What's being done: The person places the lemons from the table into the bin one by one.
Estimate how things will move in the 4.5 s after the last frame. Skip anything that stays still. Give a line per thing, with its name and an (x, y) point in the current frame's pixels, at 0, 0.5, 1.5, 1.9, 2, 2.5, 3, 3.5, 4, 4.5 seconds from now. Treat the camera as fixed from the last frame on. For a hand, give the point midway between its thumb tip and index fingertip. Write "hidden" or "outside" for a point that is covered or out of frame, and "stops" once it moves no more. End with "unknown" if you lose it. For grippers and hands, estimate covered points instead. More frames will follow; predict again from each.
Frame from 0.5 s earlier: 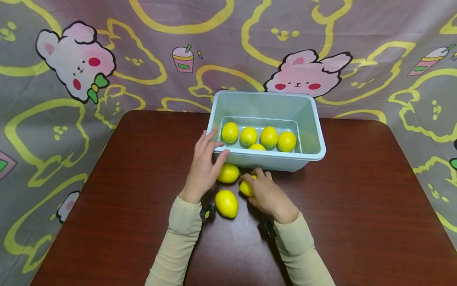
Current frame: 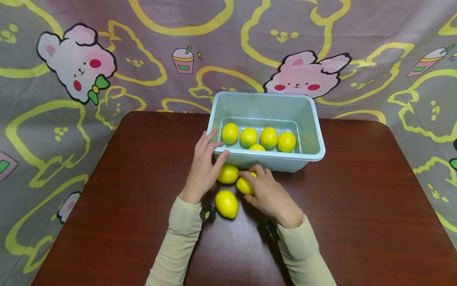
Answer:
yellow lemon: (247, 184) (246, 182) (265, 165) (281, 156) (285, 154) (294, 150) (297, 149) (303, 145) stops
right hand: (241, 186) (238, 184) (258, 167) (274, 157) (279, 155) (288, 151) (290, 150) (296, 146) stops

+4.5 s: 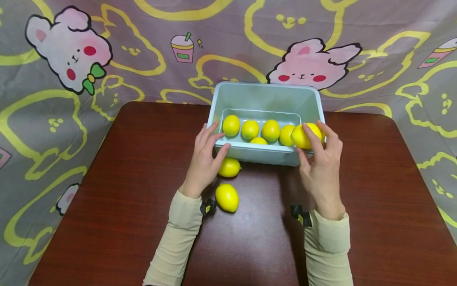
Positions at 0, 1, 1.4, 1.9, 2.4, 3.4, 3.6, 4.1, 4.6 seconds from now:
yellow lemon: (307, 136) (278, 145) stops
right hand: (301, 137) (300, 139) (298, 139) (296, 144) stops

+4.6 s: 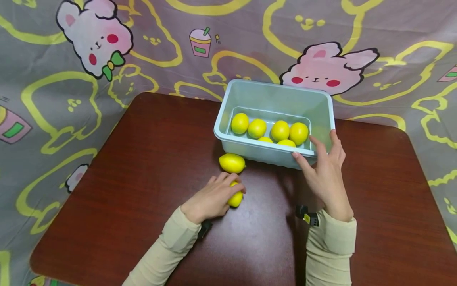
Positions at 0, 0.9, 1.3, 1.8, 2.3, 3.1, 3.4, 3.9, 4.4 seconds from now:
yellow lemon: (233, 195) (236, 196) (236, 195) (237, 193) (237, 192) (237, 182) (236, 173) (240, 156) (242, 142)
left hand: (235, 198) (238, 202) (239, 200) (240, 195) (240, 196) (241, 187) (240, 177) (245, 158) (244, 144)

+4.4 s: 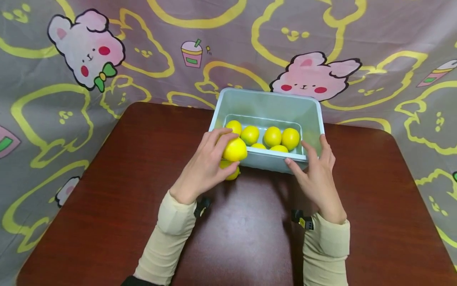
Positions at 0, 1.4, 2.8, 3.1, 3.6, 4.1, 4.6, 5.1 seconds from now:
yellow lemon: (234, 149) (232, 130) (232, 143) stops
yellow lemon: (228, 171) (228, 171) (228, 171) (226, 181) (225, 178) (220, 170) stops
left hand: (237, 150) (237, 133) (233, 133) (232, 134) (229, 136) (196, 134) (218, 169) (223, 176)

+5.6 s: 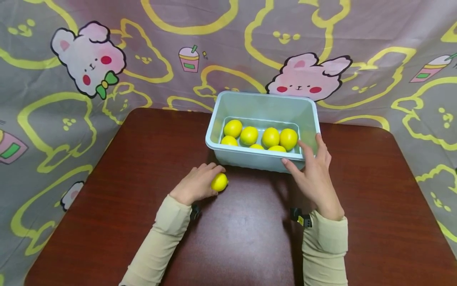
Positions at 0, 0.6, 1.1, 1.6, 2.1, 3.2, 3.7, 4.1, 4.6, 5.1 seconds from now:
yellow lemon: (218, 181) (223, 188) (228, 190) (228, 191) (229, 191) (239, 180) (244, 174) (248, 172) (253, 160) (250, 140)
left hand: (220, 182) (224, 190) (229, 193) (230, 194) (230, 194) (243, 182) (247, 177) (252, 175) (257, 162) (253, 143)

